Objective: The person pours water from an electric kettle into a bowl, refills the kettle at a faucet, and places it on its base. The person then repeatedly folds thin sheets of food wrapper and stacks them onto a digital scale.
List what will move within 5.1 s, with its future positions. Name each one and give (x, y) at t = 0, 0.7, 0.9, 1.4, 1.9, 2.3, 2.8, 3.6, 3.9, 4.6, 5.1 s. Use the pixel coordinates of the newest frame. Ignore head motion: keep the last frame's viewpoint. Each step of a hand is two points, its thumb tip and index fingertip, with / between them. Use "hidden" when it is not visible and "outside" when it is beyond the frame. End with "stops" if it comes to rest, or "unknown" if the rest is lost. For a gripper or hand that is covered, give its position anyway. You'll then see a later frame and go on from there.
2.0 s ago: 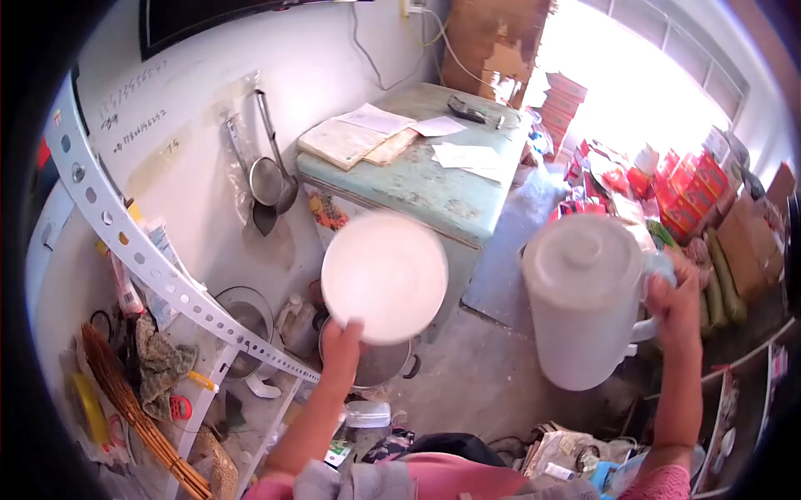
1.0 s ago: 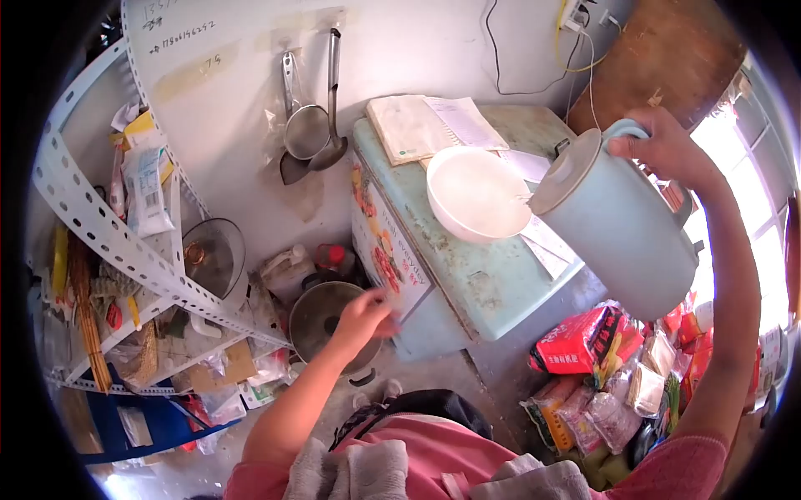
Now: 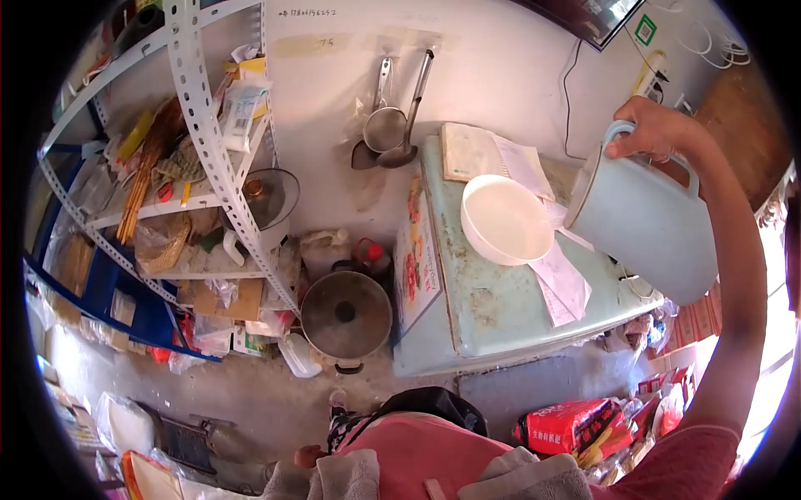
pale blue electric kettle: (647, 222) (637, 210) (630, 211) (620, 221) (617, 241) (593, 283) (176, 315) (93, 436) (106, 449) (91, 430) hidden
round kettle lid with knob: (583, 184) (577, 180) (572, 180) (557, 190) (429, 193) (267, 211) (127, 245) (91, 442) (101, 450) (93, 443) hidden
left hand: (321, 451)/(322, 453) (340, 473)/(335, 475) (342, 485)/(338, 486) (335, 491)/(339, 492) (303, 498)/(307, 499) outside (238, 493)/(238, 489) (94, 434)/(103, 435) (104, 444)/(108, 443) (93, 432)/(92, 432) unknown
right hand: (613, 156)/(630, 149) (608, 153)/(621, 141) (602, 153)/(616, 142) (589, 160)/(605, 152) (591, 151)/(617, 149) (551, 218)/(573, 212) (139, 287)/(153, 258) (98, 435)/(94, 434) (86, 405)/(88, 406) (82, 366)/(85, 367) (68, 342)/(71, 342)

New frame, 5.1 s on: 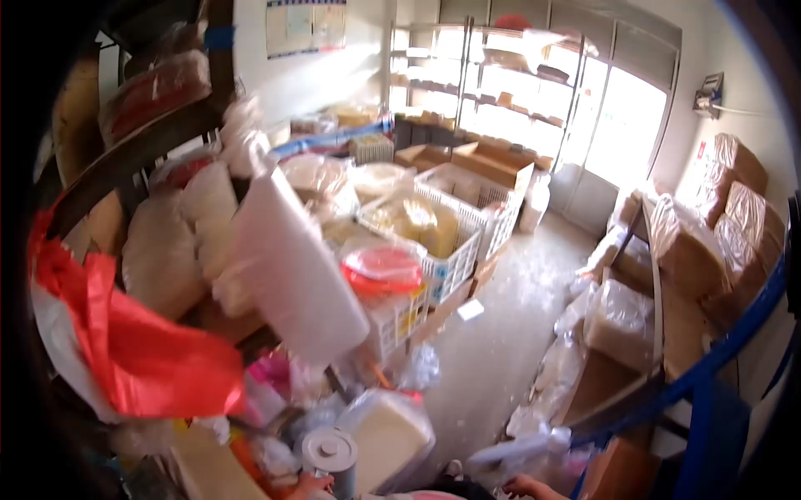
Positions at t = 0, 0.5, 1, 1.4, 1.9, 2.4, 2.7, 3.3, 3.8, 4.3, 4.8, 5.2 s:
pale blue electric kettle: (330, 462) (457, 327) (525, 231) (552, 206) (560, 178) (553, 158) (543, 148) (496, 135) (458, 126) (422, 112) (400, 99) (396, 91)
round kettle lid with knob: (328, 449) (455, 317) (524, 226) (551, 202) (560, 175) (556, 155) (545, 143) (498, 130) (461, 114) (445, 110) stops

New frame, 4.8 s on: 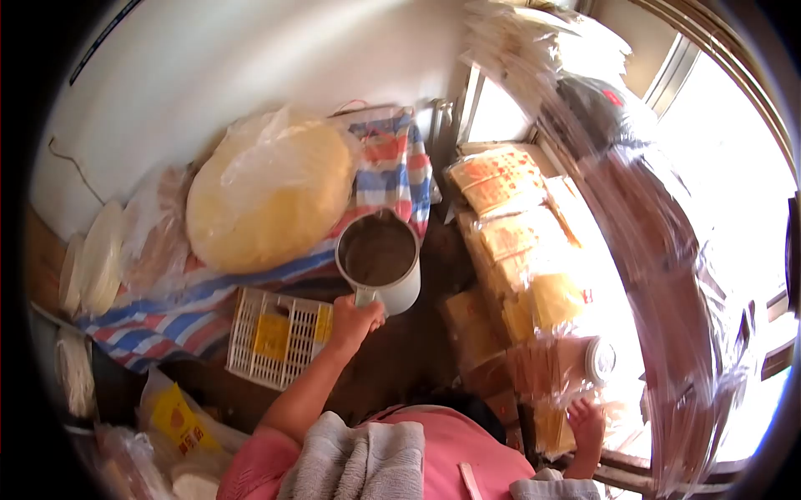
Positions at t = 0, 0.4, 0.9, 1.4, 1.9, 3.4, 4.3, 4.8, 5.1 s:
pale blue electric kettle: (380, 261) (436, 127) (435, 93) (440, 84) (434, 111) (440, 122) stops
left hand: (379, 305)/(377, 317) (432, 143)/(426, 153) (440, 101)/(435, 106) (448, 98)/(445, 103) (441, 122)/(440, 127) (444, 132)/(440, 138) stops
right hand: (594, 402)/(583, 398) (561, 227)/(557, 209) (518, 21)/(539, 3) (479, 21)/(484, 10) (453, 66)/(451, 60) (400, 46)/(396, 42) (453, 106)/(459, 106) stops

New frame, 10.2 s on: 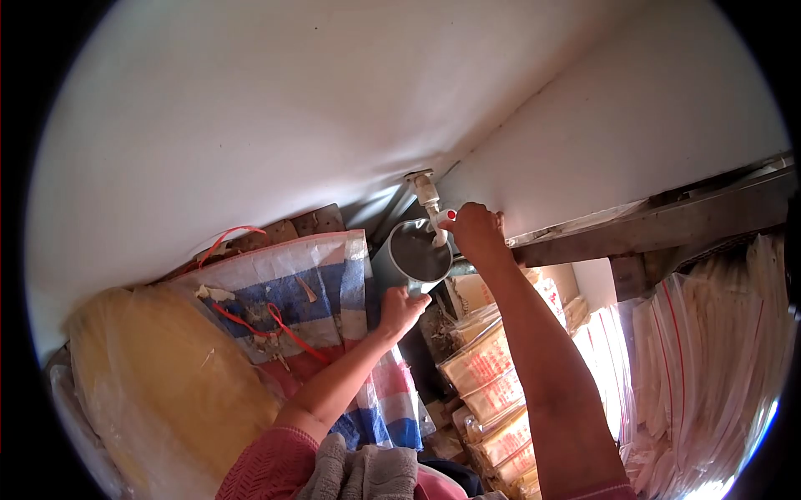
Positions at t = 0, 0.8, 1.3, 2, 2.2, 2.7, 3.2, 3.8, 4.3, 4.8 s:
pale blue electric kettle: (413, 256) (410, 259) (457, 315) outside outside outside outside outside outside outside
left hand: (427, 296)/(415, 306) (429, 294)/(423, 301) (438, 325)/(433, 332) outside outside outside outside outside outside outside
right hand: (438, 224)/(464, 222) (450, 289)/(462, 277) (538, 476)/(540, 472) outside outside outside outside outside outside outside

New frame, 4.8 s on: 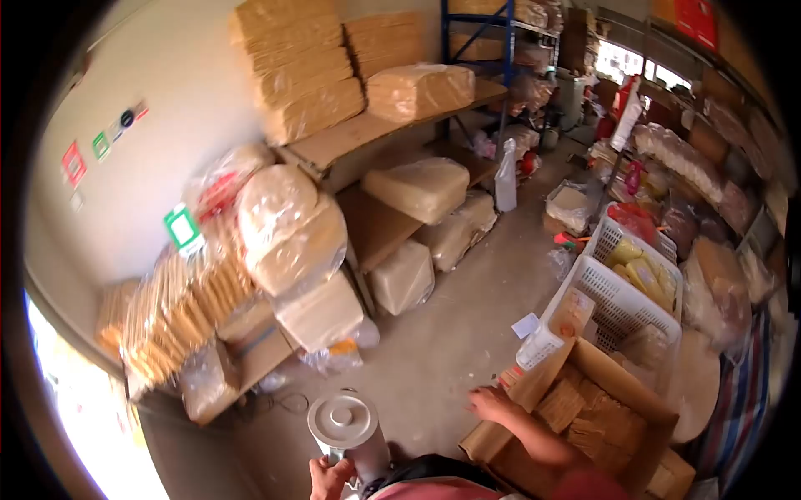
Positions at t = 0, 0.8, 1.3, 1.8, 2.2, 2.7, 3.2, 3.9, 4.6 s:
pale blue electric kettle: (352, 437) (440, 221) (495, 149) (508, 70) (470, 58) (460, 64) (461, 64) (513, 57) hidden
round kettle lid with knob: (342, 419) (448, 192) (499, 132) (514, 53) (481, 41) (470, 47) (471, 47) hidden hidden
left hand: (348, 461)/(352, 465) (426, 238)/(424, 244) (485, 165)/(484, 168) (502, 66)/(502, 69) (477, 45)/(476, 47) (464, 53)/(463, 54) (464, 54)/(464, 57) (534, 81)/(535, 80) (568, 120)/(569, 121)
right hand: (470, 408)/(472, 399) (512, 352)/(513, 352) (539, 240)/(540, 242) (568, 238)/(566, 240) (578, 209)/(576, 213) (535, 125)/(532, 125) (488, 82)/(483, 80) (529, 94)/(527, 93) (565, 155)/(564, 160)

